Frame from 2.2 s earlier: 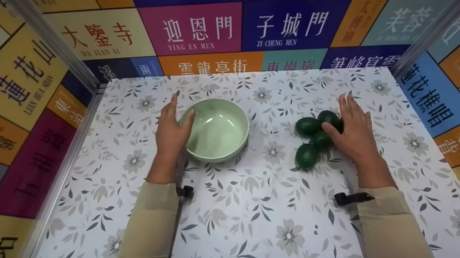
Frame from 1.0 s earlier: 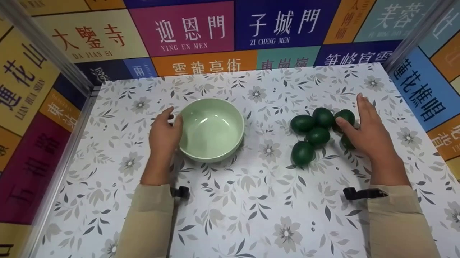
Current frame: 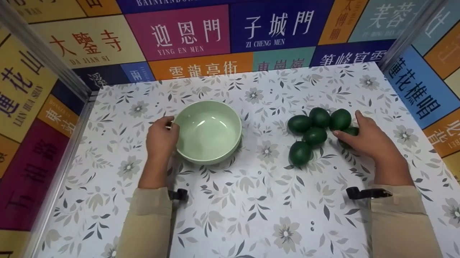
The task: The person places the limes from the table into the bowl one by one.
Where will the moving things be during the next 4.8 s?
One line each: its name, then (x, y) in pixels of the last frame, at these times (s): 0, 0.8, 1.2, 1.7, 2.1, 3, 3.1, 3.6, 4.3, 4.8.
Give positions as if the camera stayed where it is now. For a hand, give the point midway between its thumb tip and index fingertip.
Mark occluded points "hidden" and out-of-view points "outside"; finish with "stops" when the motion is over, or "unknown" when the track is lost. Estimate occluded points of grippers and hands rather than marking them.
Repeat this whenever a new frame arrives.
dark green lime: (349, 138) (349, 137) (349, 137) (349, 137) (350, 137) (353, 136) (353, 136) (354, 134) (349, 130) (340, 127)
dark green lime: (341, 120) (341, 120) (341, 120) (342, 121) (344, 121) (348, 123) stops
right hand: (349, 117) (346, 130) (347, 131) (347, 132) (349, 133) (351, 133) (352, 133) (352, 131) (347, 123) (338, 118)

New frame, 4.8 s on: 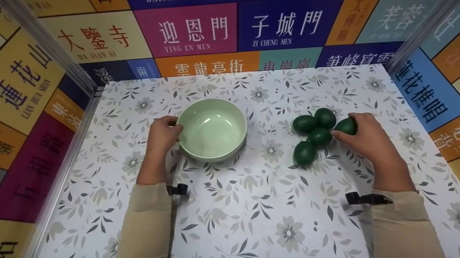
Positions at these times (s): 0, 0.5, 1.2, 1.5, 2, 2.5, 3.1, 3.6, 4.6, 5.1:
dark green lime: (346, 128) (337, 126) (329, 121) (325, 119) (315, 118) (304, 118) (294, 116) (287, 115) (268, 117) (259, 118)
right hand: (344, 119) (336, 116) (326, 111) (323, 110) (312, 109) (301, 110) (291, 109) (284, 109) (265, 111) (256, 112)

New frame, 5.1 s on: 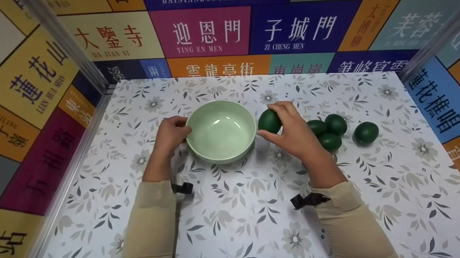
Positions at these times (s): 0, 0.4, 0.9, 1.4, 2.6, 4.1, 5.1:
dark green lime: (270, 122) (264, 124) (263, 124) (259, 126) (250, 130) (237, 137) (230, 141)
right hand: (267, 116) (262, 118) (261, 119) (257, 121) (248, 126) (233, 136) (228, 139)

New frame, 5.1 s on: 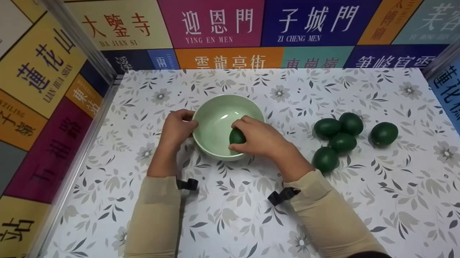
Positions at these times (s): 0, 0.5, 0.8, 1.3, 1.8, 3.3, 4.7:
dark green lime: (238, 138) (232, 143) (232, 143) (232, 144) stops
right hand: (236, 135) (234, 139) (234, 139) (235, 139) (235, 138) (254, 127) (280, 111)

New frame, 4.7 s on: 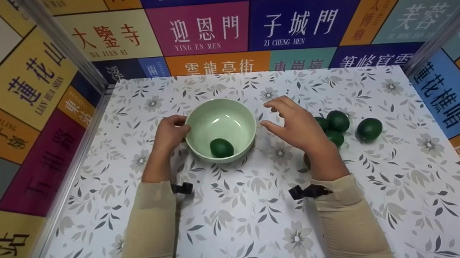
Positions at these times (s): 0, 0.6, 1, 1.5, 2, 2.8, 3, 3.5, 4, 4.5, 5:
right hand: (268, 112) (283, 104) (290, 101) (298, 99) (312, 100) (337, 105) (342, 103) (351, 104) (356, 104) (359, 105) unknown

